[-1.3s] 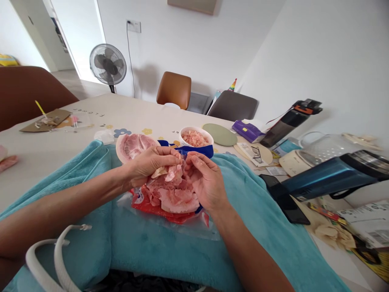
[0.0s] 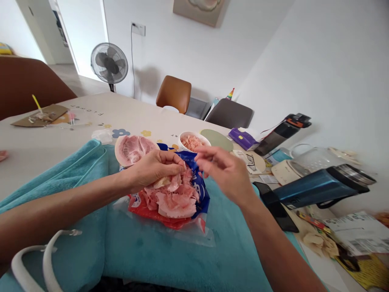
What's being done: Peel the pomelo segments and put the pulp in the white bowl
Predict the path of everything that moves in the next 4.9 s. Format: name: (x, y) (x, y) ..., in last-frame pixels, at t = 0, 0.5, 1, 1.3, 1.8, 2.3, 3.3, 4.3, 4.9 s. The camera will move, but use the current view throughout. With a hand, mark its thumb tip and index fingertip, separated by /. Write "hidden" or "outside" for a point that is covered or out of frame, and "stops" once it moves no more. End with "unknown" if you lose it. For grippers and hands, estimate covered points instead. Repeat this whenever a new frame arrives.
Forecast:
pink pomelo segment with membrane: (169, 180) (169, 188) (168, 187) (168, 187) (173, 186) (173, 188) (176, 193) (176, 188) (171, 186)
left hand: (186, 168)/(183, 170) (188, 179)/(185, 180) (187, 178)/(185, 180) (187, 177)/(184, 179) (185, 174)/(185, 177) (182, 177)/(184, 179) (189, 188)/(178, 195) (193, 175)/(191, 181) (185, 173)/(178, 181)
right hand: (199, 158)/(194, 149) (191, 180)/(180, 181) (204, 165)/(193, 160) (183, 188)/(180, 169) (187, 181)/(184, 179) (189, 184)/(181, 184) (204, 136)/(202, 137) (199, 174)/(197, 180) (190, 178)/(188, 186)

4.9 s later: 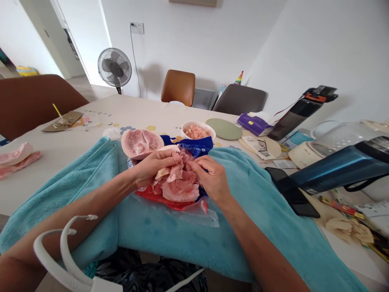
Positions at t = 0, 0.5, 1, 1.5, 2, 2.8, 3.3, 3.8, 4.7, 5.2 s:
pink pomelo segment with membrane: (171, 170) (172, 174) (170, 168) (175, 173) (175, 176) (180, 173) (171, 166) (173, 175) (178, 167) (168, 173)
left hand: (182, 157)/(177, 166) (184, 159)/(178, 171) (177, 155)/(179, 154) (186, 168)/(183, 165) (182, 174)/(179, 175) (194, 168)/(190, 171) (182, 161)/(178, 163) (186, 176)/(187, 176) (197, 153)/(193, 161) (187, 163)/(187, 166)
right hand: (189, 163)/(189, 171) (187, 163)/(185, 167) (191, 163)/(185, 161) (187, 173)/(186, 163) (186, 175)/(186, 171) (194, 164)/(193, 164) (202, 160)/(198, 160) (202, 157)/(199, 156) (197, 158)/(198, 152) (202, 156)/(202, 159)

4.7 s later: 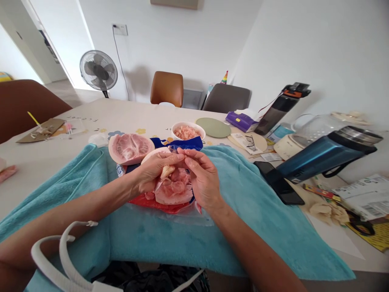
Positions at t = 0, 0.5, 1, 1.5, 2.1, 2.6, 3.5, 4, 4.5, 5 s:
pink pomelo segment with membrane: (168, 170) (158, 176) (158, 174) (158, 176) (164, 176) (166, 178) (159, 176) (164, 181) (165, 181) (159, 187)
small clump of pink pomelo pulp: (189, 166) (190, 168) (187, 166) hidden hidden hidden (183, 175) (185, 181) hidden hidden
left hand: (187, 154)/(183, 162) (177, 164)/(178, 167) (172, 162)/(177, 165) (173, 162)/(177, 165) (177, 166)/(176, 164) (179, 169)/(178, 167) (175, 162)/(172, 159) (178, 172)/(182, 170) (176, 171)/(182, 171) (176, 161)/(177, 180)
right hand: (186, 159)/(187, 153) (191, 157)/(192, 159) (186, 161)/(190, 164) (186, 161)/(185, 159) (182, 166)/(180, 155) (178, 167)/(176, 166) (184, 163)/(179, 161) (179, 158)/(175, 169) (178, 161)/(175, 170) (210, 135)/(212, 134)

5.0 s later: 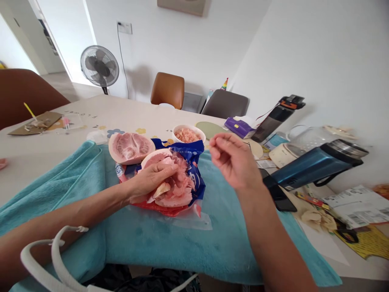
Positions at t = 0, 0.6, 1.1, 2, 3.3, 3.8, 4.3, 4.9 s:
pink pomelo segment with membrane: (160, 189) (159, 177) (160, 173) (160, 163) (197, 117) stops
left hand: (179, 164)/(179, 182) (174, 164)/(172, 175) (166, 152)/(175, 167) (170, 145)/(171, 158) (200, 120)/(198, 117) (190, 119)/(194, 119) (200, 115)/(197, 120) (200, 119)/(197, 121)
right hand: (214, 140)/(216, 139) (192, 125)/(193, 127) (182, 149)/(180, 146) (174, 160)/(172, 153) (202, 112)/(200, 116) (202, 113)/(199, 117) (203, 111)/(200, 116) (198, 117)/(197, 118)

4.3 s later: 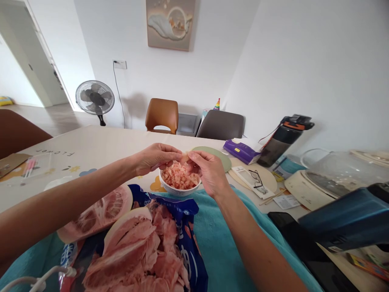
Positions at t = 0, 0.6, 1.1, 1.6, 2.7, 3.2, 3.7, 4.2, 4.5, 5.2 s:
pink pomelo segment with membrane: (183, 157) (181, 156) (184, 157) (181, 156) (180, 153) (173, 158) (182, 159) stops
right hand: (188, 152)/(186, 158) (184, 158)/(183, 158) (188, 155)/(188, 157) (185, 158)/(183, 156) (194, 150)/(195, 150) (194, 158)/(190, 159) (182, 160)/(180, 158) (184, 159)/(186, 155) (188, 156)/(189, 155) (187, 157)/(187, 157)

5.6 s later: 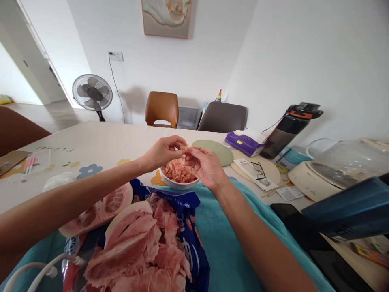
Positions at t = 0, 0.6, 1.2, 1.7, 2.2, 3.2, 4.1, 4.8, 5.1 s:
pink pomelo segment with membrane: (183, 151) (179, 148) (181, 149) (180, 152) (183, 153) (178, 152) (176, 156) stops

